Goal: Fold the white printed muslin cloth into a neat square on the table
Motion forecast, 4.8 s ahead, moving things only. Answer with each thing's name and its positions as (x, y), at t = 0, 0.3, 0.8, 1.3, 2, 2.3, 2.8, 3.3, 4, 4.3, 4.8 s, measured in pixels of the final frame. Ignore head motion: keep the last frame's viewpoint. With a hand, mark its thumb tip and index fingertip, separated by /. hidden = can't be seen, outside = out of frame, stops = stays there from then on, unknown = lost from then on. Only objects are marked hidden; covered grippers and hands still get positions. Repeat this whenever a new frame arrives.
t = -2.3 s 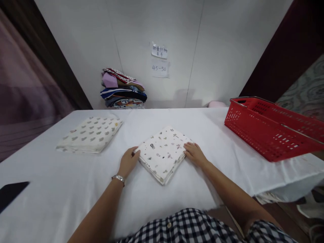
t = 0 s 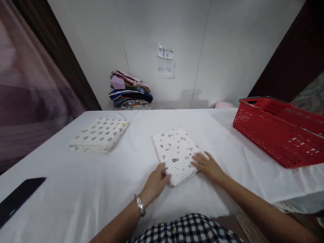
white printed muslin cloth: (177, 153) (180, 151) (185, 157) (186, 160) (184, 160) (183, 158) (169, 158) stops
left hand: (168, 175)/(167, 165) (163, 152)/(163, 147) (159, 157)/(157, 155) (178, 148)/(174, 140) (166, 142)/(162, 137) (164, 143)/(159, 139) (157, 150)/(150, 143) (159, 160)/(155, 153) (150, 160)/(147, 153) (151, 149)/(147, 144) (151, 144)/(147, 139)
right hand: (199, 168)/(190, 164) (202, 161)/(198, 151) (203, 165)/(197, 160) (188, 151)/(190, 142) (199, 153)/(202, 145) (202, 158)/(202, 148) (181, 155)/(179, 144) (185, 167)/(184, 157) (195, 150)/(193, 145) (189, 141)/(190, 140) (188, 136)/(189, 138)

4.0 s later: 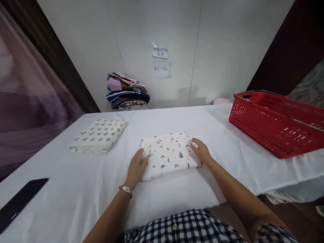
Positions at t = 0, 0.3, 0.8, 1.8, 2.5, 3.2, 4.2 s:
left hand: (147, 157)/(144, 150) (148, 146)/(145, 142) (148, 142)/(144, 137) (149, 137)/(149, 136) (159, 143)/(157, 137) (155, 154)/(152, 146) (168, 185)/(169, 168)
right hand: (191, 145)/(189, 141) (185, 137)/(187, 137) (185, 133)/(185, 135) (185, 133)/(185, 133) (173, 144)/(175, 135) (178, 159)/(178, 149) (197, 149)/(188, 142)

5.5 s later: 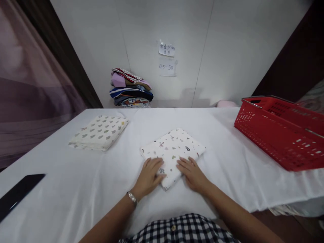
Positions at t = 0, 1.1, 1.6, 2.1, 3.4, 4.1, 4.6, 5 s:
left hand: (163, 173)/(164, 162) (159, 186)/(167, 172) (137, 139)/(141, 138) (151, 139)/(147, 140) (164, 169)/(165, 166) (164, 172)/(165, 166) stops
right hand: (189, 176)/(176, 166) (199, 146)/(193, 143) (208, 125)/(205, 112) (185, 135)/(187, 130) (199, 162)/(193, 163) (204, 160)/(198, 162) (204, 166)/(199, 166) (201, 163)/(200, 166)

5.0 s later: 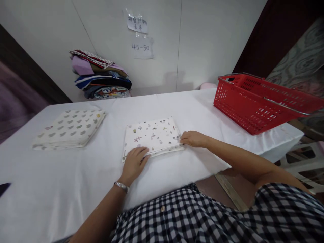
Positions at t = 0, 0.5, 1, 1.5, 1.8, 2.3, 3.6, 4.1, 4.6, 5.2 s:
left hand: (149, 156)/(150, 151) (148, 156)/(150, 151) (142, 158)/(143, 152) (133, 159)/(134, 155) (160, 160)/(161, 150) (178, 167)/(179, 152) (178, 168)/(179, 152) (178, 168)/(179, 153) (177, 167)/(178, 155) (121, 164)/(122, 157)
right hand: (183, 142)/(182, 145) (186, 144)/(182, 147) (185, 146)/(183, 148) (184, 151)/(182, 152) (183, 153)/(182, 153) (183, 137)/(179, 137) (171, 122)/(174, 124) (172, 123)/(172, 120) (165, 140)/(163, 134) (174, 158)/(169, 148)

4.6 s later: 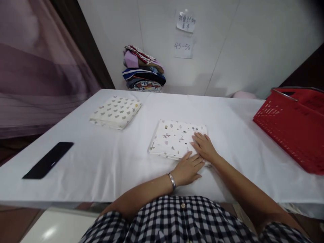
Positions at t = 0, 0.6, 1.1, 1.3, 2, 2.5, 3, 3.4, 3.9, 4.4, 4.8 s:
left hand: (202, 177)/(206, 163) (150, 154)/(152, 148) (151, 151)/(153, 148) (151, 151)/(153, 149) (152, 153)/(152, 146) (153, 150)/(156, 147) (151, 152)/(152, 148) (148, 153)/(151, 151) (150, 157)/(153, 151) (152, 153)/(154, 150) (150, 152)/(153, 149)
right hand: (193, 143)/(191, 137) (200, 165)/(196, 153) unknown

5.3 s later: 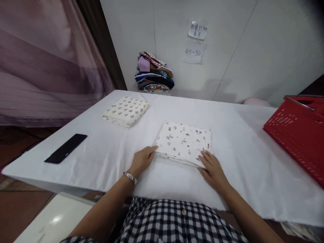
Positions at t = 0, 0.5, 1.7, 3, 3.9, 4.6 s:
left hand: (152, 153)/(157, 148) (151, 153)/(157, 150) (158, 154)/(162, 153) (173, 152)/(175, 151) (173, 145)/(173, 137) (180, 131)/(177, 124)
right hand: (201, 168)/(199, 156) (201, 167)/(198, 156) (201, 167)/(198, 157) (176, 165)/(175, 149) (186, 135)/(189, 127) (186, 134)/(189, 126)

